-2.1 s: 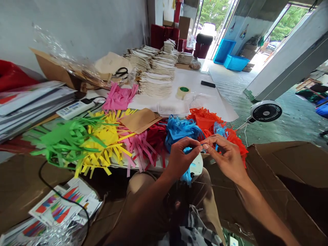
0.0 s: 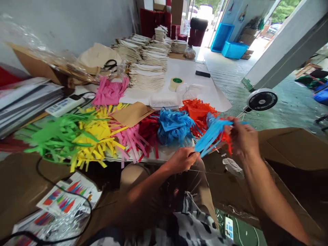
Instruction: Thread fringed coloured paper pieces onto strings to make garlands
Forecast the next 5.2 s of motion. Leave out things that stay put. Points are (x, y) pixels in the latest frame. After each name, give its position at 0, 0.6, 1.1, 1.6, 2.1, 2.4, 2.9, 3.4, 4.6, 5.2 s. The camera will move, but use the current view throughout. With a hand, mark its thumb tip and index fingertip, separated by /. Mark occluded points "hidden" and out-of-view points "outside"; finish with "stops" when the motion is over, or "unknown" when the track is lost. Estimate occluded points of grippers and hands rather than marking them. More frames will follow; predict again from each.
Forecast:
blue fringed paper piece: (212, 135) (210, 122) stops
red fringed paper piece: (149, 130) (149, 130) (149, 130) (147, 128) (144, 129) (148, 128) (144, 131) (139, 129) (142, 116) (187, 86)
thin white string: (194, 171) (203, 173) (197, 172) stops
left hand: (200, 154)/(200, 161) (173, 152)/(173, 153) (141, 135)/(146, 133) (152, 134)/(157, 131) (138, 121)/(138, 120) (142, 126)/(142, 124) (137, 127)/(138, 122) (131, 121)/(133, 120) (123, 115)/(125, 112) (130, 126)/(134, 125)
right hand: (236, 117)/(230, 123) (202, 141)/(196, 135) (160, 137)/(158, 137) (165, 130)/(168, 130) (165, 128)/(166, 130) (141, 215)/(128, 226) (148, 122)/(149, 125) (143, 119)/(142, 119) (139, 94)/(138, 94) (205, 69)/(218, 54)

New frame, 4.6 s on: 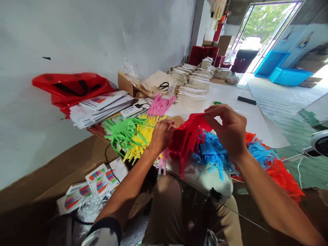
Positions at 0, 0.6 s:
red fringed paper piece: (192, 133) (258, 121)
left hand: (173, 128)/(175, 125) (174, 137)/(177, 137)
right hand: (203, 117)/(203, 117) (294, 114)/(318, 106)

